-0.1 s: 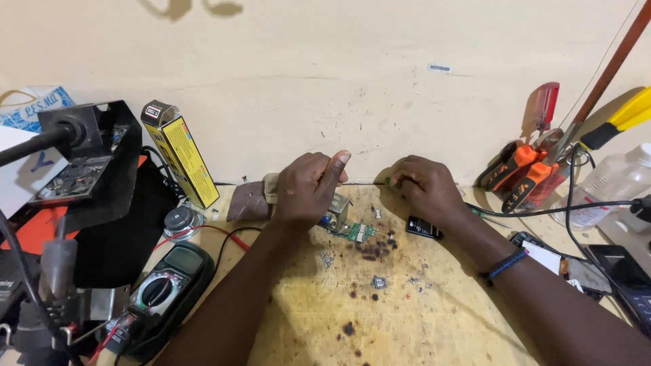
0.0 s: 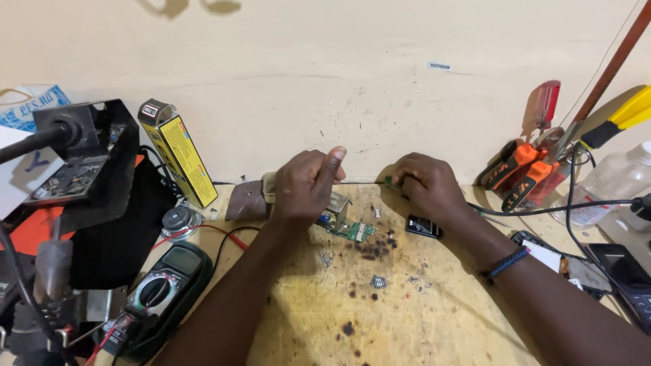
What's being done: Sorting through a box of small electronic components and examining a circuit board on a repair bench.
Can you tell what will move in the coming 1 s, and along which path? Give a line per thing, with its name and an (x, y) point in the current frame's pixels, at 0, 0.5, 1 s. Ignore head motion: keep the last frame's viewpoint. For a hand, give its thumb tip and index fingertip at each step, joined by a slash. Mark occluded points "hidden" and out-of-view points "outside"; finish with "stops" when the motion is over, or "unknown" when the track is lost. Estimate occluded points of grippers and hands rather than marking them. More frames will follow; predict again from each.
left hand: (345, 154)/(340, 180) (338, 148)/(346, 167) (327, 143)/(339, 158)
right hand: (405, 178)/(395, 183) (409, 179)/(401, 179) (443, 206)/(445, 207)

